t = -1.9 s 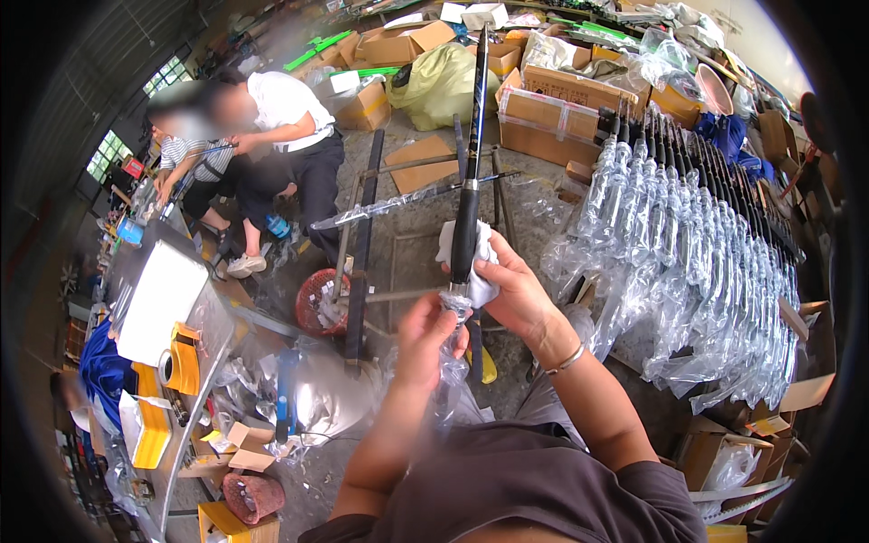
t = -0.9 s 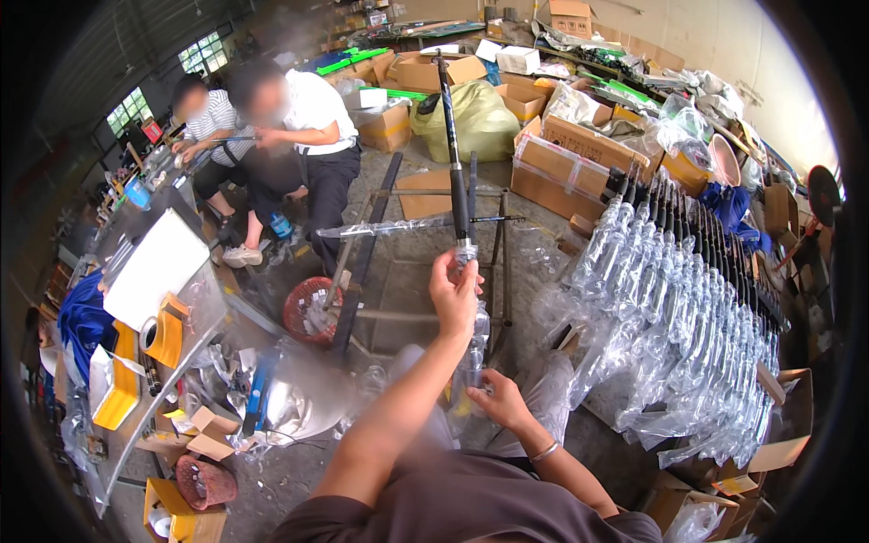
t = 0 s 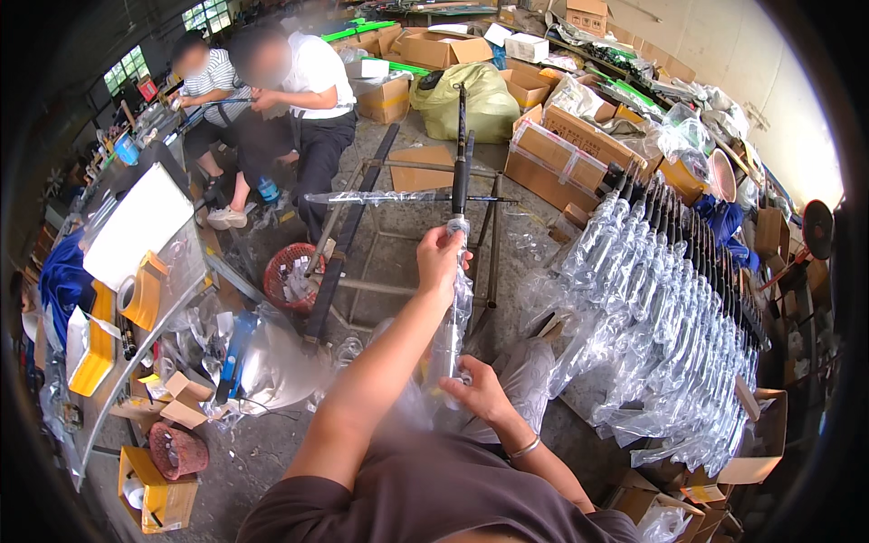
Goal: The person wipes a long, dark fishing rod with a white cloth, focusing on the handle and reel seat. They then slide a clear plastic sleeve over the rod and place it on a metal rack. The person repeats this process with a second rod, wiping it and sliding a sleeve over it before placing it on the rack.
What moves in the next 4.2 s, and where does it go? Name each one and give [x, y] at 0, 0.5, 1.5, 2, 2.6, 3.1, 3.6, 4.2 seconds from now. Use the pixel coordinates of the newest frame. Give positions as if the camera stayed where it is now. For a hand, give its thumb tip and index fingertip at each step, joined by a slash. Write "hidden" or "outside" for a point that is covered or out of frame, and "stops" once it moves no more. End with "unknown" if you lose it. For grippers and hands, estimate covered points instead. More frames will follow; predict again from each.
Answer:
white cloth: hidden hidden [480, 403] [482, 418] [480, 423] [481, 425] [476, 422] hidden
left hand: [461, 232]/[459, 230] [461, 234]/[459, 232] [478, 222]/[474, 223] [477, 217]/[473, 221] [476, 223]/[470, 229] [476, 226]/[472, 232] [476, 233]/[469, 230] [480, 260]/[458, 232]
right hand: [441, 381]/[449, 373] [441, 382]/[447, 375] [456, 396]/[454, 378] [464, 405]/[452, 380] [461, 410]/[450, 390] [462, 411]/[454, 391] [455, 413]/[450, 398] [443, 393]/[444, 380]

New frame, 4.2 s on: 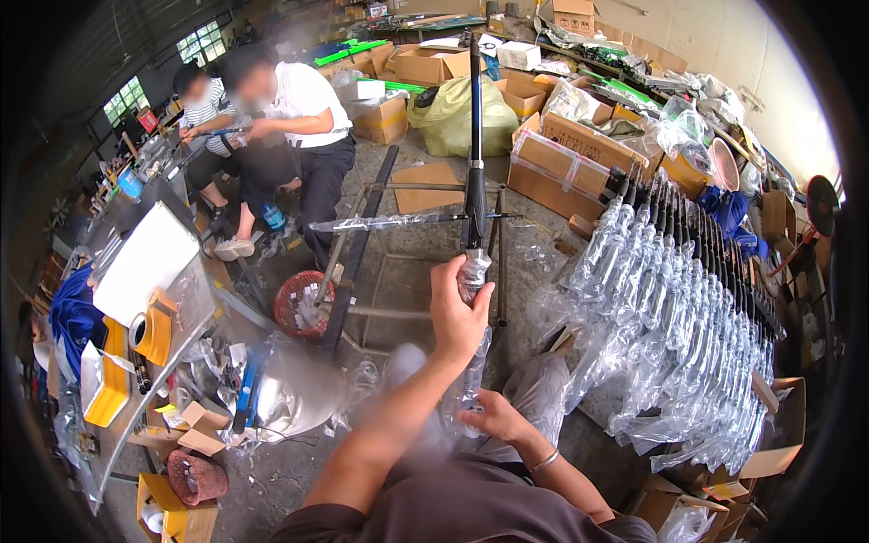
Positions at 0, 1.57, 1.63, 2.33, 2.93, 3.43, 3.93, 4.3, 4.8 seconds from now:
dark fishing rod with clear plastic sleeve: [475, 265] [761, 384] [762, 382] [765, 378] [764, 378] hidden hidden hidden hidden
left hand: [486, 284]/[463, 258] [415, 399]/[419, 374] [415, 400]/[419, 375] [417, 407]/[423, 385] [420, 413]/[424, 392] [433, 406]/[431, 386] [399, 311]/[396, 292] [426, 239]/[428, 215] [412, 208]/[432, 189]
right hand: [457, 416]/[458, 403] [750, 425]/[745, 427] [750, 424]/[744, 426] [743, 404]/[740, 413] [744, 407]/[739, 414] [756, 428]/[751, 423] [675, 486]/[669, 485] [624, 469]/[618, 474] [613, 472]/[607, 479]

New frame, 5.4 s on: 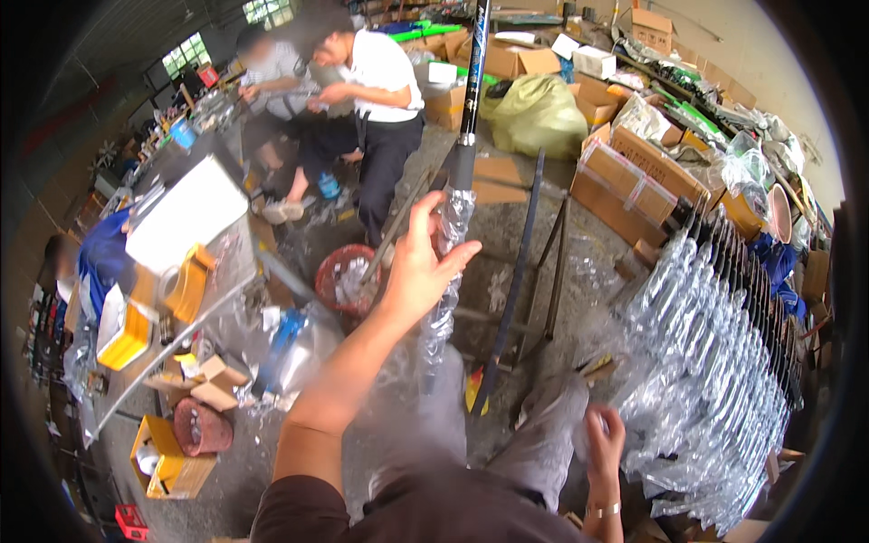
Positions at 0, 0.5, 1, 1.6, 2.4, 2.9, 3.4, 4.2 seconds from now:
dark fishing rod with clear plastic sleeve: [458, 206] [419, 333] [431, 343] [426, 346] [440, 336] [449, 338] [457, 339] [462, 338]
white cloth: hidden [447, 357] [461, 370] [456, 388] [518, 385] [523, 392] [489, 359] [485, 359]
left hand: [465, 250]/[435, 198] [451, 386]/[410, 326] [432, 367]/[423, 354] [425, 371]/[421, 373] [446, 383]/[444, 377] [455, 388]/[447, 380] [468, 393]/[447, 387] [470, 380]/[458, 371]
right hand: [590, 420]/[590, 416] [437, 360]/[440, 337] [452, 373]/[450, 367] [445, 389]/[446, 379] [532, 373]/[519, 362] [535, 368]/[518, 365] [476, 354]/[490, 340] [486, 340]/[475, 325]

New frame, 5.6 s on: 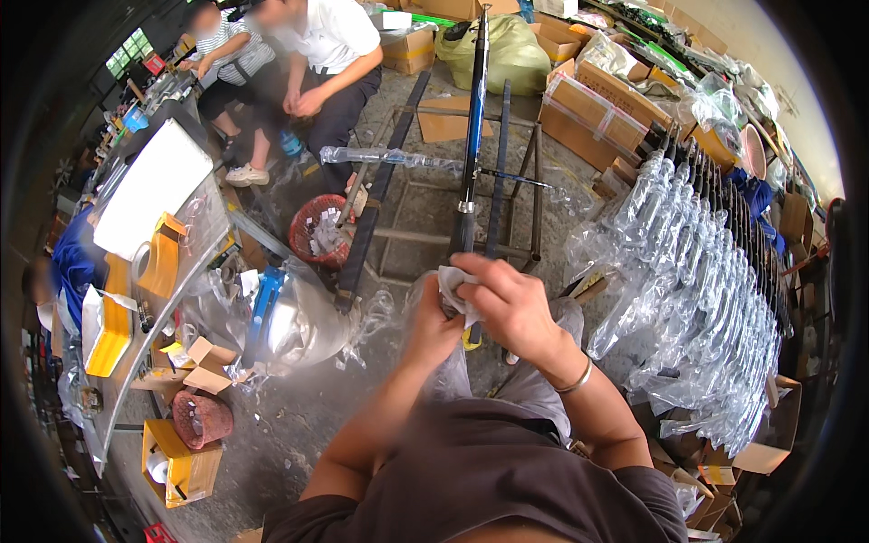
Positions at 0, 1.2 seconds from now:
white cloth: [455, 289] [464, 274]
right hand: [480, 297]/[474, 284] [481, 278]/[470, 263]

